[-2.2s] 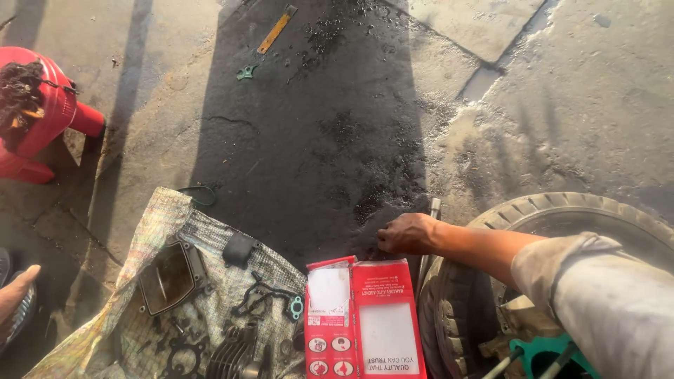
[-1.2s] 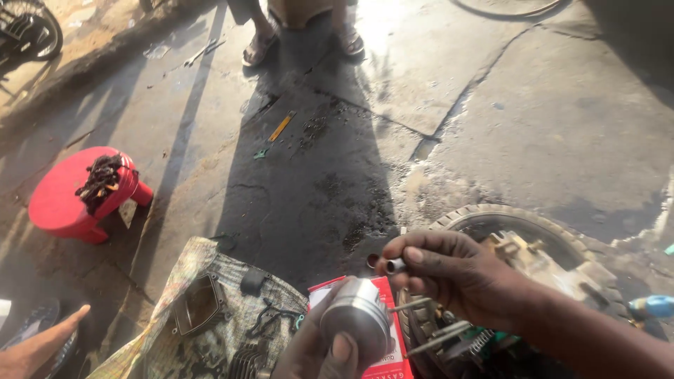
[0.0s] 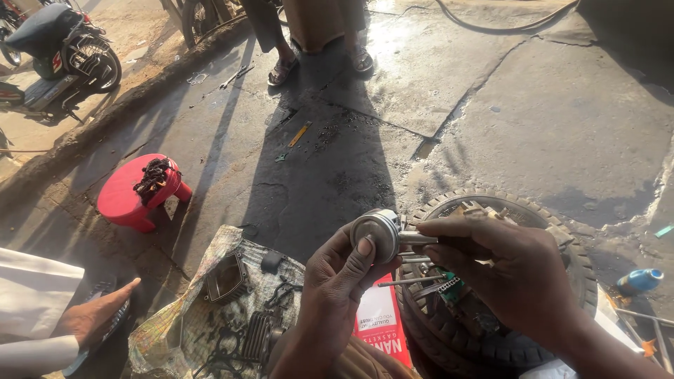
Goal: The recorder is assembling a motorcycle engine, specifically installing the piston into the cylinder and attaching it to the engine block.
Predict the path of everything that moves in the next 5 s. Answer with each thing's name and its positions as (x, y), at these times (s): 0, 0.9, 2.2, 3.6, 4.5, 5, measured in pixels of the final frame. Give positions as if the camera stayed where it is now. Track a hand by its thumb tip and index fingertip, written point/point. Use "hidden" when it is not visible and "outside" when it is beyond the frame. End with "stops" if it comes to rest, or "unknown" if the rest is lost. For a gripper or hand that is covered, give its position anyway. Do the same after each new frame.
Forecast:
silver piston: (376, 236) (384, 241) (382, 264) (416, 262) (411, 262) (414, 267)
steel piston pin: (417, 238) (416, 241) (399, 276) hidden hidden hidden
left hand: (363, 240)/(379, 226) (385, 248)/(393, 237) (374, 263)/(356, 244) (413, 265)/(423, 266) (401, 258)/(413, 266) (409, 265)/(417, 270)
right hand: (438, 255)/(425, 228) (431, 261)/(424, 238) (397, 286)/(396, 277) (431, 280)/(434, 274) (422, 282)/(433, 279) (423, 282)/(435, 279)

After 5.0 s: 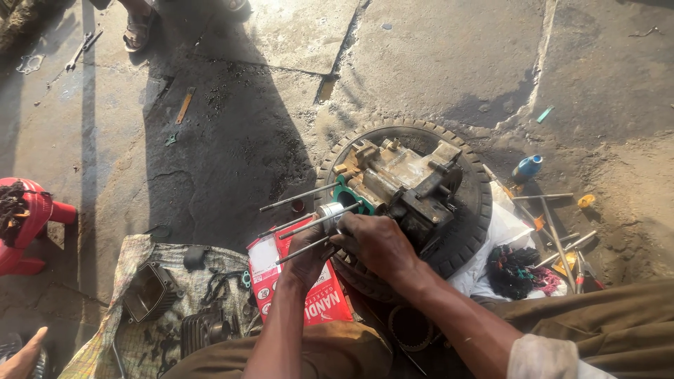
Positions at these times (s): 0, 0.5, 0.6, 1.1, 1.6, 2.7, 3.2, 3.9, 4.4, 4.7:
silver piston: (332, 217) (328, 220) (330, 220) (330, 222) (329, 221) (319, 221) (320, 220) (320, 221) (319, 222) (322, 217)
left hand: (325, 218)/(336, 218) (322, 219)/(334, 218) (324, 219)/(332, 218) (324, 224)/(336, 224) (322, 223)/(335, 216) (320, 228)/(331, 224) (316, 228)/(323, 221) (319, 221)/(326, 219) stops
right hand: (336, 233)/(347, 225) (348, 237)/(347, 230) (348, 234)/(348, 231) (341, 244)/(342, 204) (348, 246)/(342, 211) (347, 238)/(334, 207) (346, 238)/(331, 202) (340, 238)/(333, 205) (339, 231)/(326, 203) (339, 232)/(327, 202)

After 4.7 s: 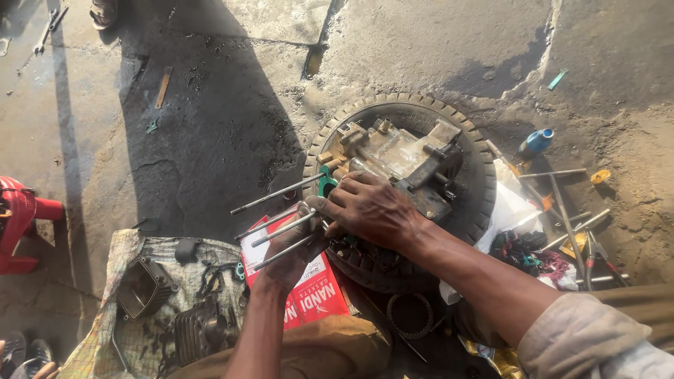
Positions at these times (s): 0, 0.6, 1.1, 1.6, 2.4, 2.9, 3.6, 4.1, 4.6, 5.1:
silver piston: (307, 214) (315, 216) (305, 210) (315, 208) (324, 219) stops
dark multicoloured rag: (523, 256) (523, 256) (523, 256) (523, 256) (428, 263) (350, 268) (368, 270) (384, 262) (370, 264) (368, 256)
left hand: (309, 214)/(321, 209) (307, 209)/(327, 207) (299, 220)/(311, 213) (301, 212)/(317, 213) (248, 218)/(245, 200) (400, 305)/(379, 265) (385, 287)/(381, 278) (390, 259)/(388, 251) (398, 275)/(393, 268) (400, 274)/(388, 254)
right hand: (326, 230)/(312, 198) (333, 214)/(311, 191) (330, 205)/(321, 194) (466, 199)/(457, 192) unknown

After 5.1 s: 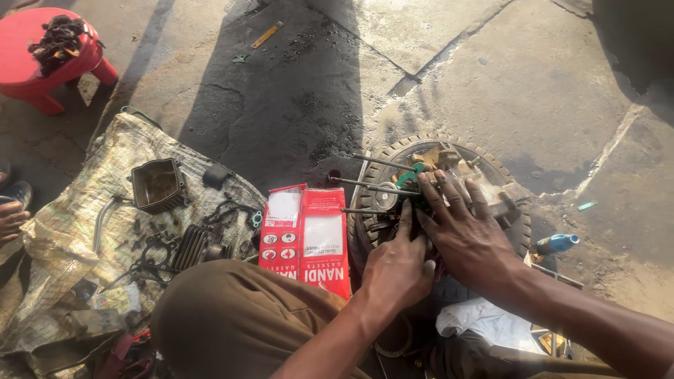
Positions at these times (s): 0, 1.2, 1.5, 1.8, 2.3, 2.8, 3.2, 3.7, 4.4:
dark multicoloured rag: (423, 234) (438, 242) (433, 238) (422, 230) (425, 235) (428, 221) (414, 217) (419, 215) (429, 223)
left hand: (429, 266)/(421, 249) (378, 198)/(382, 211) (382, 200)/(390, 204) (382, 199)/(386, 199) (383, 198)/(380, 193) (371, 203)/(375, 209) (353, 234)/(341, 233) (368, 200)/(372, 207) (381, 207)/(384, 208)
right hand: (452, 240)/(417, 210) (425, 215)/(422, 201) (423, 225)/(427, 210) (424, 229)/(418, 200) (429, 215)/(430, 202) (439, 254)/(422, 220) (437, 257)/(421, 217) (432, 251)/(424, 205) (450, 261)/(455, 242)

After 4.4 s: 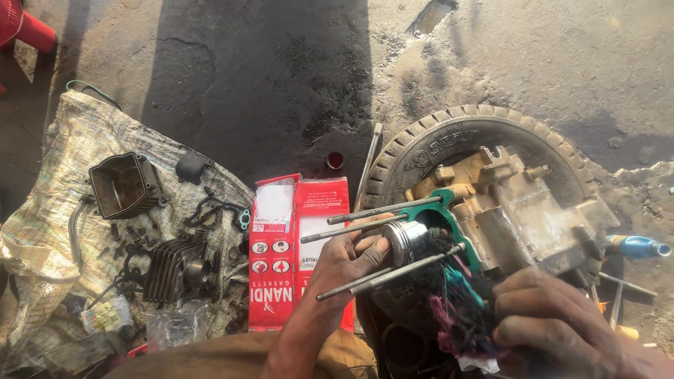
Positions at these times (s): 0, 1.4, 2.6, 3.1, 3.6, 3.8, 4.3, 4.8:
left hand: (387, 241)/(394, 229) (349, 344)/(317, 301) (404, 274)/(383, 215) (411, 277)/(380, 215) (413, 277)/(382, 214) (410, 276)/(384, 216) (415, 282)/(383, 216) (417, 274)/(390, 227)
right hand: (488, 357)/(498, 333) (417, 273)/(445, 225) (422, 260)/(458, 223) stops

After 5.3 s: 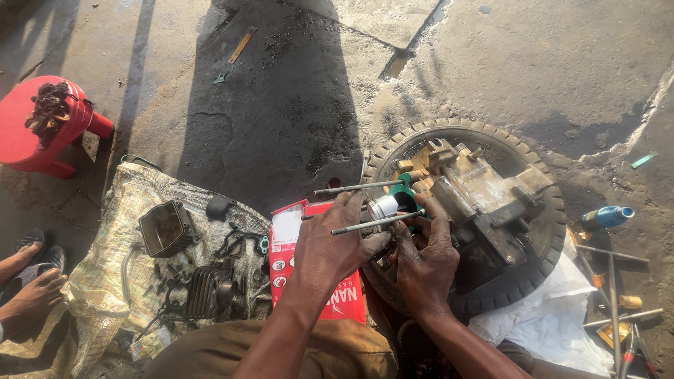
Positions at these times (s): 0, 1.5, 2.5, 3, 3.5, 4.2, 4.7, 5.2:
silver piston: (382, 208) (385, 204) (391, 204) (391, 204) (387, 186) (394, 189) (390, 189) (398, 190)
engine block with studs and green gasket: (469, 203) (469, 203) (480, 194) (471, 190) (462, 192) (455, 188) (440, 190) (436, 193)
left hand: (385, 239)/(359, 190) (392, 231)/(364, 202) (347, 222)/(333, 194) (387, 205)/(400, 192) (379, 192)/(389, 166) (380, 198)/(391, 157) (364, 208)/(383, 162) (361, 213)/(379, 165)
right hand: (396, 225)/(418, 196) (400, 220)/(417, 197) (411, 215)/(425, 192) (429, 210)/(448, 185) (442, 207)/(440, 149) (419, 194)/(422, 158) (408, 199)/(430, 140) (425, 201)/(448, 145)

